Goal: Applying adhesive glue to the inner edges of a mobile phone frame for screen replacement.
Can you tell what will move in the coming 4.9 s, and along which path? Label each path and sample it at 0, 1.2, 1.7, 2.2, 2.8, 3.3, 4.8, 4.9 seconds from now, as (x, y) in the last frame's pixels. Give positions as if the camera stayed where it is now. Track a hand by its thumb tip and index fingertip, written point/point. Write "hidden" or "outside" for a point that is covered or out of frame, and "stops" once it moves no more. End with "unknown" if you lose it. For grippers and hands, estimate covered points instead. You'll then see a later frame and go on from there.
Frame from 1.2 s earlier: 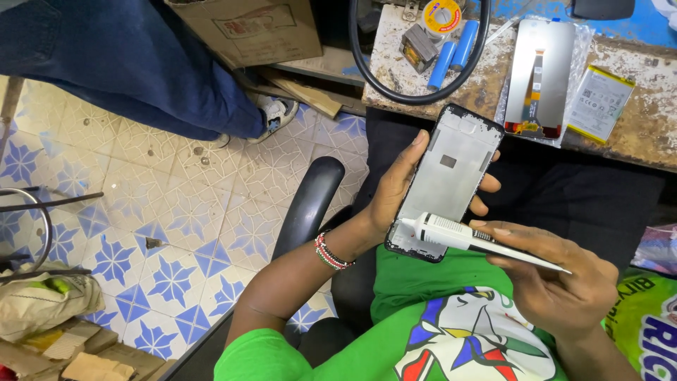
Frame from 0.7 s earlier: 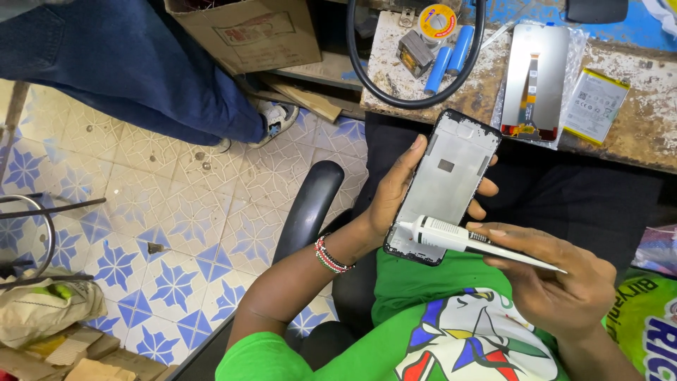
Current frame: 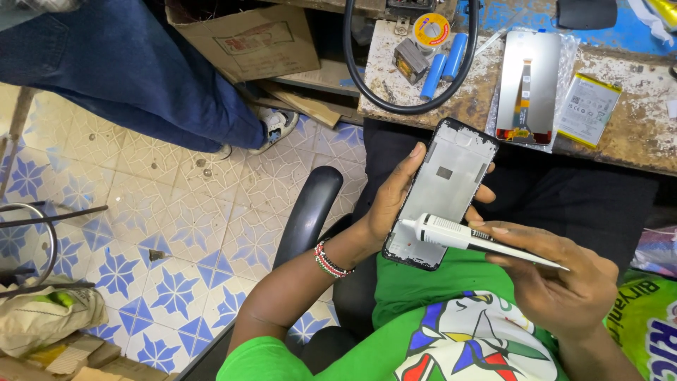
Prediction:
white glue tube: (481, 242) (482, 241) (471, 252) (469, 256) (466, 260) (464, 260) (462, 266) (461, 266)
left hand: (420, 145)/(490, 184) (421, 146)/(491, 178) (419, 145)/(487, 168) stops
right hand: (491, 250)/(502, 234) (493, 250)/(503, 233) (483, 258)/(489, 243) (484, 261)/(485, 245) (477, 267)/(482, 249) (474, 269)/(482, 251) (473, 279)/(478, 255) (471, 280)/(476, 259)

